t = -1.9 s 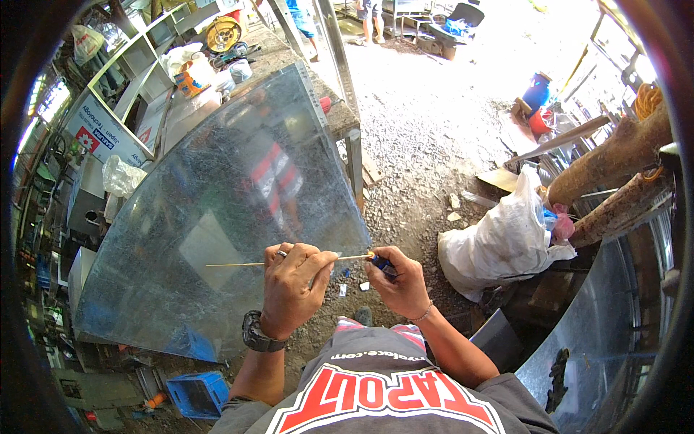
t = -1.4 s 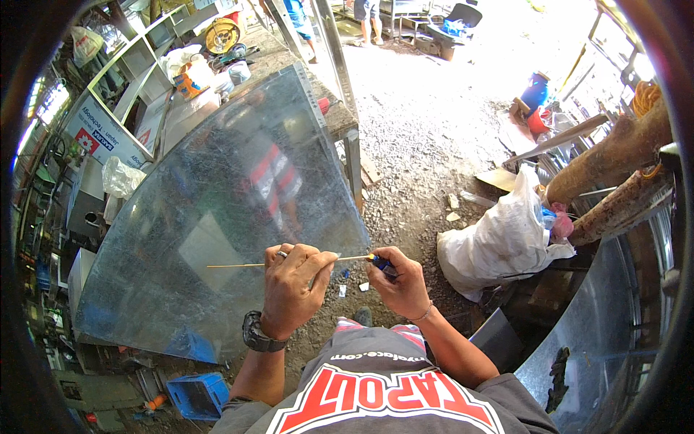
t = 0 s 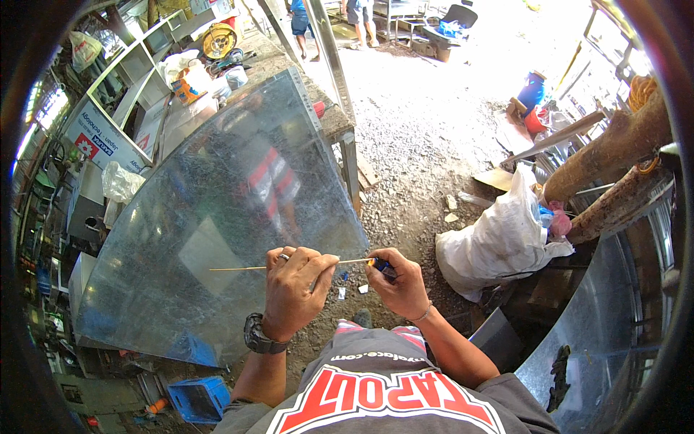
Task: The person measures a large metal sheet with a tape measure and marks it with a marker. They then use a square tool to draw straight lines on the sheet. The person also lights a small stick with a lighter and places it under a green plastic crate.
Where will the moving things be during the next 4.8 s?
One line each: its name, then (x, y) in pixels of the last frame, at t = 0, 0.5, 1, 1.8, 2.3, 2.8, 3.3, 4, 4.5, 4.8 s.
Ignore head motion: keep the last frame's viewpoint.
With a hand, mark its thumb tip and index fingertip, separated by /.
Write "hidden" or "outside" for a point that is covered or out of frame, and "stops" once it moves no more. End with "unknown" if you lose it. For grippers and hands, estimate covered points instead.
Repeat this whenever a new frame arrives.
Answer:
thin wooden incense stick: (290, 265) (288, 265) (287, 260) (306, 232) (349, 177) (375, 159) hidden hidden (409, 414) outside
blue lighter: (384, 268) (382, 266) (379, 263) (402, 260) (436, 249) (446, 203) (420, 320) hidden hidden hidden
left hand: (333, 269)/(335, 261) (329, 270)/(332, 261) (326, 265)/(329, 258) (340, 236)/(343, 229) (377, 181)/(378, 177) (398, 155)/(397, 150) (426, 179)/(426, 177) (455, 316)/(457, 317) (406, 414)/(408, 415) outside
right hand: (368, 269)/(372, 260) (366, 268)/(369, 259) (362, 266)/(365, 257) (388, 263)/(396, 252) (424, 243)/(429, 250) (436, 201)/(438, 206) (418, 307)/(416, 314) (326, 329)/(322, 325) (319, 332)/(316, 334) (309, 340)/(307, 340)

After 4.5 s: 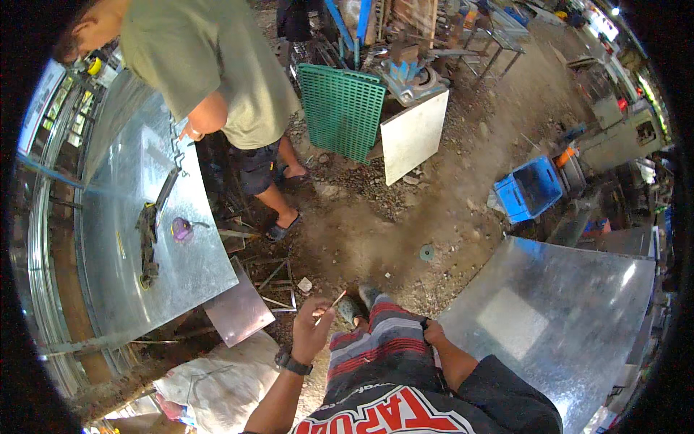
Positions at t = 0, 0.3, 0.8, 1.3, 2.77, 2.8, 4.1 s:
thin wooden incense stick: (329, 308) (346, 254) (382, 164) (421, 101) (363, 173) (367, 177) (389, 181)
left hand: (333, 311)/(329, 303) (361, 249)/(356, 246) (378, 158)/(373, 160) (424, 98)/(420, 97) (367, 174)/(362, 171) (370, 179)/(365, 175) (390, 180)/(388, 175)
right hand: (419, 332)/(422, 325) (430, 325)/(432, 321) (452, 282)/(454, 282) (428, 140)/(429, 131) (412, 219)/(410, 221) (412, 220)/(410, 221) (405, 216)/(404, 217)

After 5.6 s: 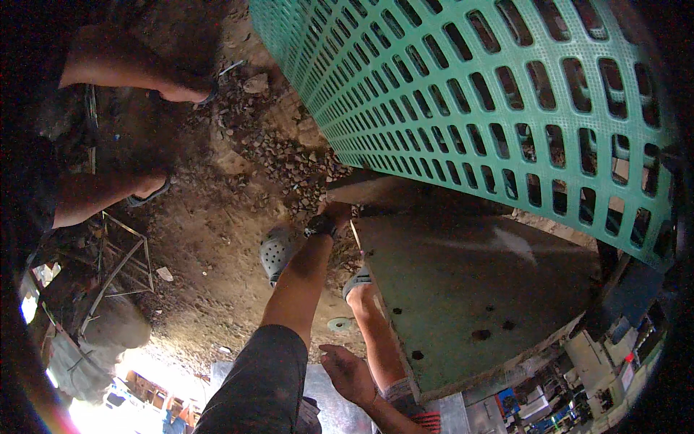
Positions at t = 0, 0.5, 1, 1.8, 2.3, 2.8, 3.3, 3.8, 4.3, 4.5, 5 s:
thin wooden incense stick: (360, 212) (365, 216) (370, 221) (372, 219) (390, 214) (374, 223) (371, 222) (383, 222) (395, 222) (403, 225) (398, 217)
left hand: (348, 215)/(344, 212) (347, 212)/(345, 211) (347, 211)/(347, 210) (348, 205)/(348, 203) (351, 204)/(352, 200) (350, 208)/(351, 202) (349, 208)/(351, 202) (353, 205)/(355, 198) (356, 205)/(358, 198) (358, 204)/(360, 196) (363, 197)/(366, 189)

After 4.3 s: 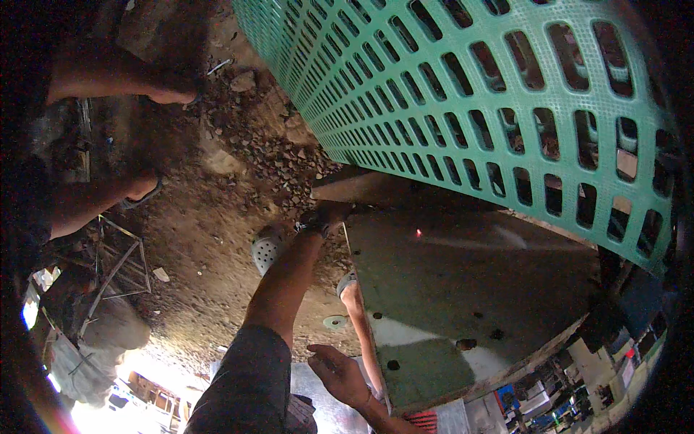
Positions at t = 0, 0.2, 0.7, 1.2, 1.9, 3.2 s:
thin wooden incense stick: (388, 218) (396, 221) (391, 213) (384, 219) (375, 214) (373, 210)
left hand: (348, 201)/(350, 194) (349, 200)/(352, 192) (354, 193)/(358, 185) (352, 194)/(355, 184) (351, 192)/(356, 182) (347, 190)/(352, 177)

